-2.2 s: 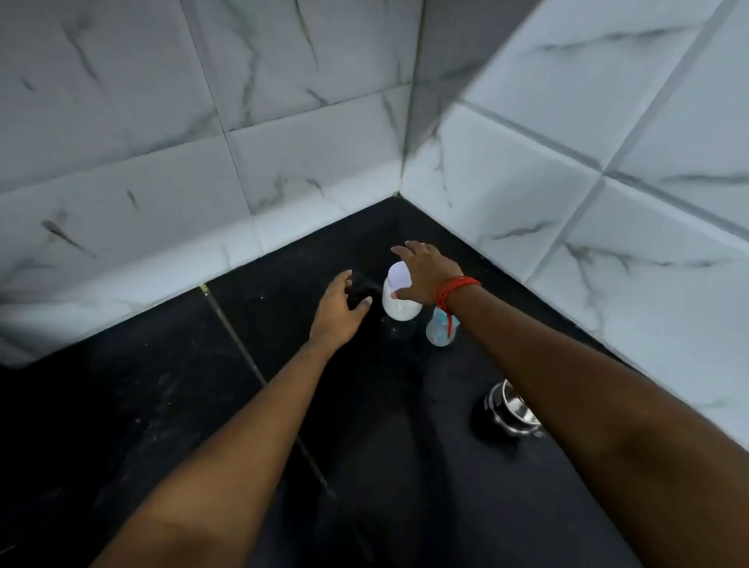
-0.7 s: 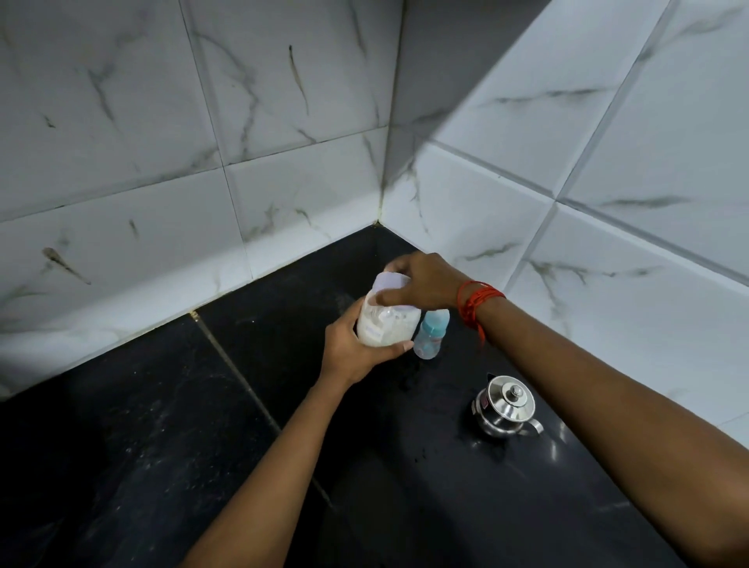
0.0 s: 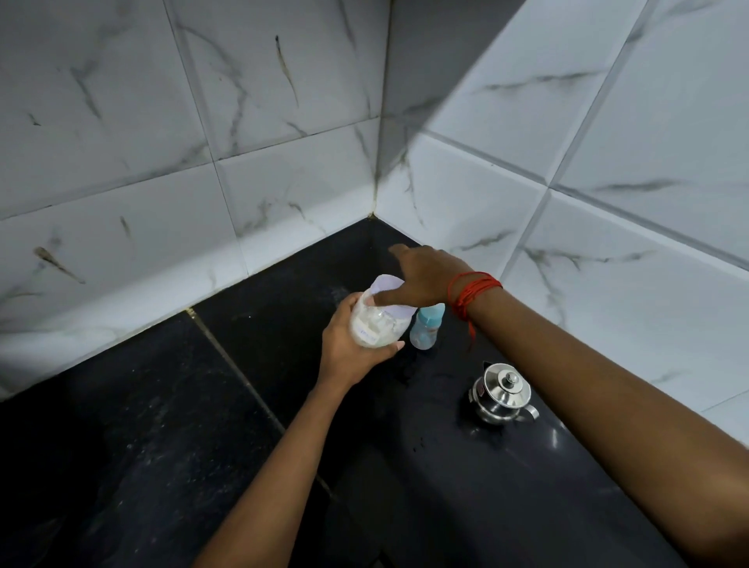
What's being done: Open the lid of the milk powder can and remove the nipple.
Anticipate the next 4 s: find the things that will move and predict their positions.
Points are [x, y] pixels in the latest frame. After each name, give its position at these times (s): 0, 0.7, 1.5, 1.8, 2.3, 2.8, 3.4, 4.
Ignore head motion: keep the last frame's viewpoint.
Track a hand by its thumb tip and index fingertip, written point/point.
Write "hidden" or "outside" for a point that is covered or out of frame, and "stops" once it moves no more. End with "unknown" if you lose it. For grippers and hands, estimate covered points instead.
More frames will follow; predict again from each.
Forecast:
clear jar of milk powder: [377, 324] [368, 335] [358, 339] stops
round lavender lid: [390, 293] [381, 268] [375, 307] [381, 309] stops
clear baby bottle: [424, 334] [424, 334] [424, 334] [424, 334] [414, 346] [409, 370] [401, 370] [400, 358]
clear bottle cap: [433, 310] [433, 310] [433, 310] [433, 310] [427, 315] [429, 334] [441, 291] [426, 333]
nipple with blue ring: [431, 316] [431, 316] [431, 316] [431, 316] [424, 328] [422, 352] [412, 349] [412, 337]
left hand: [403, 345]/[365, 297] [389, 364]/[357, 322] [380, 364]/[349, 324] [378, 367]/[331, 339] [417, 391]/[391, 354] [432, 381]/[417, 360] [422, 384]/[405, 357] [421, 371]/[407, 346]
right hand: [371, 302]/[393, 270] [383, 289]/[371, 256] [375, 314]/[375, 284] [397, 301]/[412, 281] [422, 333]/[421, 312] [423, 351]/[419, 330] [432, 307]/[435, 283] [417, 344]/[427, 322]

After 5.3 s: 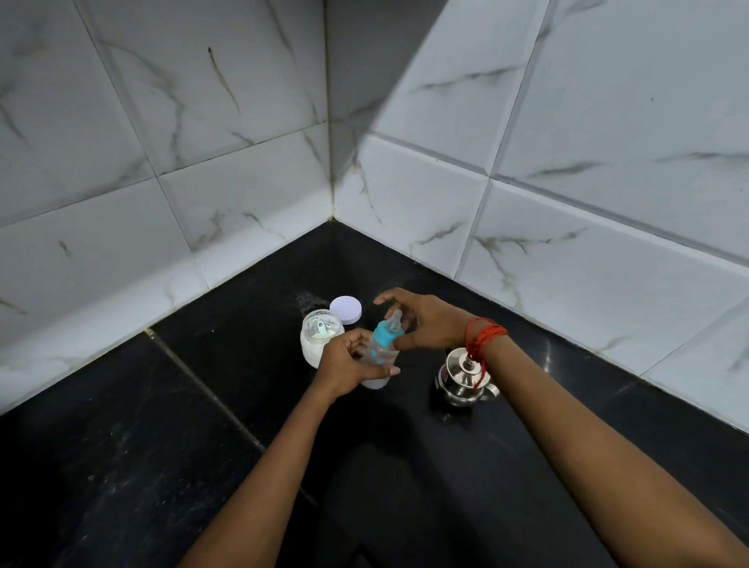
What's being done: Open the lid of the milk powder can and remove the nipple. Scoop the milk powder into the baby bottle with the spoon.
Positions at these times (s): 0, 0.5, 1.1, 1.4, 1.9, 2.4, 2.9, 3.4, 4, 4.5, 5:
clear jar of milk powder: [320, 340] [320, 340] [320, 340] [320, 340] [320, 340] [320, 340] [325, 331] [327, 292] [342, 305] [339, 308] [342, 332]
nipple with blue ring: [389, 331] [392, 333] [414, 309] [418, 330] [426, 340] stops
pale green measuring spoon: [322, 329] [322, 329] [322, 329] [322, 329] [322, 329] [322, 329] hidden hidden hidden [351, 316] [360, 310]
left hand: [393, 374]/[378, 349] [396, 372]/[378, 348] [396, 381]/[380, 352] [396, 378]/[380, 349] [366, 390]/[356, 362] [332, 378]/[305, 328] [347, 354]/[317, 314] [344, 320]/[306, 274] [359, 331]/[331, 284] [354, 334]/[322, 289] [359, 359]/[331, 318]
right hand: [390, 343]/[379, 306] [381, 336]/[394, 320] [411, 323]/[410, 304] [422, 338]/[421, 323] [400, 331]/[410, 319] [338, 321]/[336, 317] [334, 320]/[337, 311] [343, 302]/[353, 284] [374, 323]/[346, 316] [355, 330]/[353, 323] [368, 298]/[372, 305]

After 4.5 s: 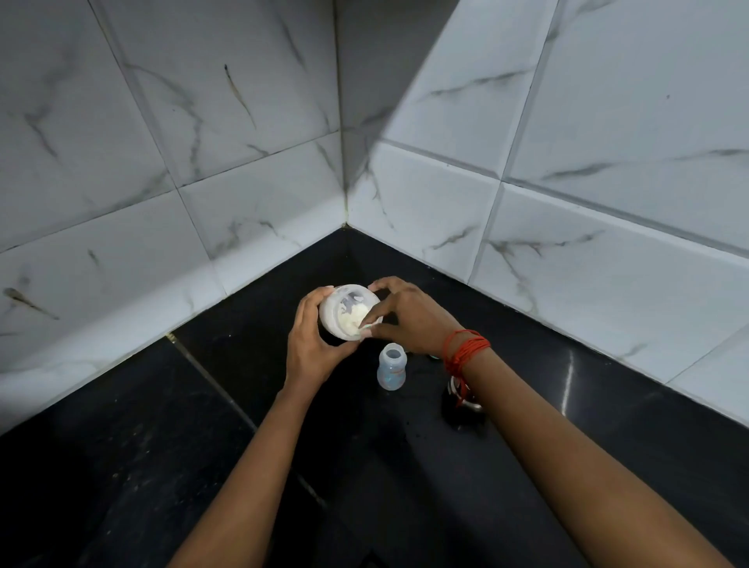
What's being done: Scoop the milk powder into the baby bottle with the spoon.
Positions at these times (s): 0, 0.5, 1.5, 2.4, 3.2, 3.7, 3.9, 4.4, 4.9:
clear jar of milk powder: [349, 313] [353, 337] [348, 330] [351, 333] [340, 336] stops
clear baby bottle: [392, 368] [392, 368] [392, 368] [392, 368] [392, 368] [392, 365] [393, 365] [394, 339] [395, 335]
pale green measuring spoon: [362, 321] [371, 315] [363, 331] [373, 305] [397, 306] [408, 317] stops
left hand: [364, 338]/[332, 294] [370, 363]/[342, 323] [367, 356]/[338, 311] [369, 355]/[337, 320] [357, 361]/[320, 332] [406, 378]/[381, 348] [406, 379]/[395, 359] [413, 349]/[391, 330] [412, 345]/[392, 326]
right hand: [365, 335]/[363, 328] [378, 303]/[381, 310] [362, 327]/[363, 324] [391, 293]/[385, 294] [421, 296]/[420, 300] [435, 309]/[431, 314] [442, 309]/[439, 314] [443, 312]/[439, 313] [431, 317]/[427, 310]

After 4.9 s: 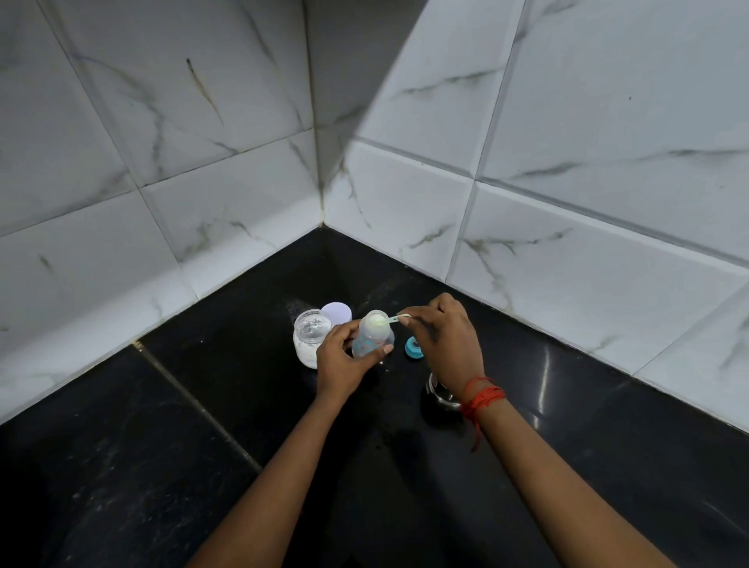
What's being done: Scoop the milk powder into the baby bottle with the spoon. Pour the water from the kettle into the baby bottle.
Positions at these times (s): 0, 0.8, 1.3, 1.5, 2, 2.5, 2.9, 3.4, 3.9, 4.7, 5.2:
clear baby bottle: [371, 337] [365, 335] [364, 335] [365, 336] [367, 340] [360, 349] [361, 359] [363, 357] [400, 361] [392, 363] [380, 360]
pale green measuring spoon: [389, 320] [382, 319] [382, 322] [383, 322] [385, 323] [384, 317] [345, 306] hidden hidden hidden hidden
small steel kettle: [444, 389] [444, 389] [444, 389] [444, 389] [444, 389] [444, 389] [444, 389] [444, 389] [444, 389] [458, 382] [436, 327]
left hand: [389, 346]/[368, 328] [385, 344]/[364, 326] [383, 344]/[362, 326] [385, 345]/[363, 327] [386, 350]/[366, 332] [381, 362]/[362, 346] [379, 379]/[363, 357] [382, 377]/[369, 355] [413, 379]/[395, 355] [407, 378]/[386, 351] [396, 377]/[379, 348]
right hand: [406, 318]/[402, 311] [402, 321]/[399, 314] [401, 321]/[395, 318] [399, 323]/[393, 320] [404, 322]/[399, 319] [403, 318]/[400, 316] [359, 304]/[357, 305] [363, 304]/[366, 305] [475, 371]/[492, 377] [473, 369]/[483, 393] [438, 293]/[468, 311]

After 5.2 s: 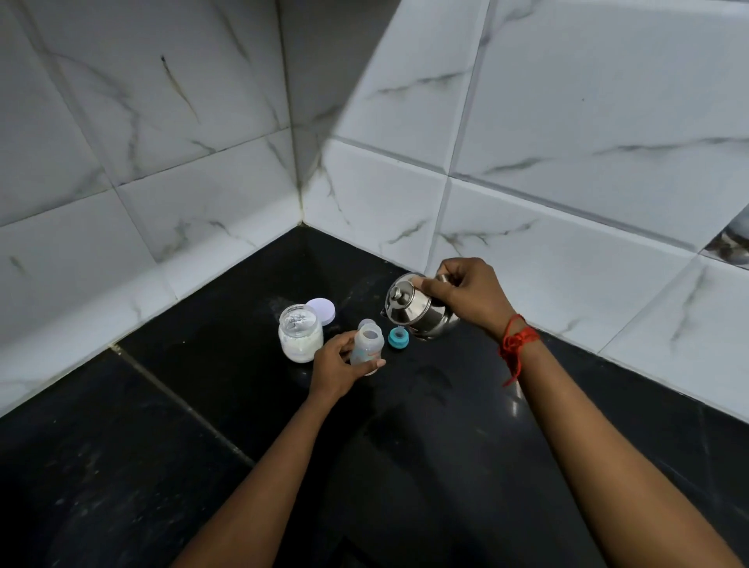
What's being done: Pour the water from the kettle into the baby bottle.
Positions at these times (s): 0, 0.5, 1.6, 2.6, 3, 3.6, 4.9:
clear baby bottle: [366, 347] [348, 344] [342, 342] [349, 340] [353, 347] [354, 350] [359, 345]
small steel kettle: [419, 307] [390, 310] [387, 309] [392, 309] [398, 297] [405, 285] [409, 269]
left hand: [381, 365]/[364, 338] [365, 362]/[351, 335] [361, 357]/[347, 328] [366, 358]/[350, 330] [370, 363]/[355, 338] [371, 365]/[357, 338] [375, 362]/[361, 335]
right hand: [419, 281]/[447, 296] [385, 288]/[414, 294] [382, 289]/[409, 297] [388, 290]/[415, 298] [395, 279]/[426, 286] [404, 265]/[436, 273] [408, 252]/[443, 264]

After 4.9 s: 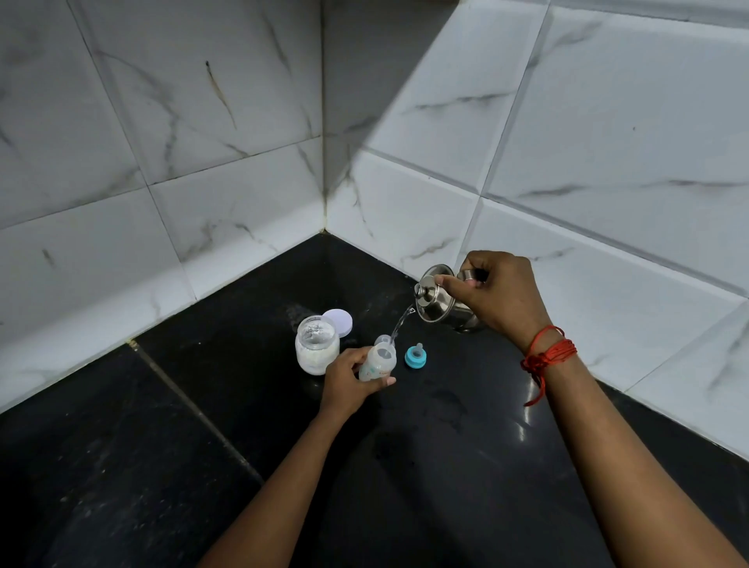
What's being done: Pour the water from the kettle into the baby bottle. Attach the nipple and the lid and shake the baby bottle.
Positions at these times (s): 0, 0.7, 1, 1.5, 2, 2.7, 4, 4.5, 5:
clear baby bottle: [377, 363] [380, 356] [379, 353] [383, 352] [386, 353] [394, 348] [386, 369] [382, 371] [380, 374]
nipple with blue ring: [415, 357] [415, 357] [415, 357] [415, 357] [415, 357] [415, 357] [415, 357] [412, 355] [400, 328]
small steel kettle: [446, 297] [445, 298] [445, 296] [449, 295] [450, 298] [451, 325] [487, 383] stops
left hand: [392, 382]/[379, 352] [399, 375]/[386, 342] [399, 370]/[384, 342] [403, 369]/[387, 340] [403, 371]/[389, 340] [412, 366]/[397, 336] [401, 386]/[386, 359] [394, 390]/[384, 362] [391, 394]/[378, 369]
right hand: [441, 276]/[478, 292] [438, 278]/[474, 294] [440, 276]/[476, 291] [443, 274]/[480, 290] [444, 277]/[482, 292] [457, 295]/[480, 315] [494, 342]/[499, 346] [413, 369]/[409, 340] [400, 341]/[395, 318]

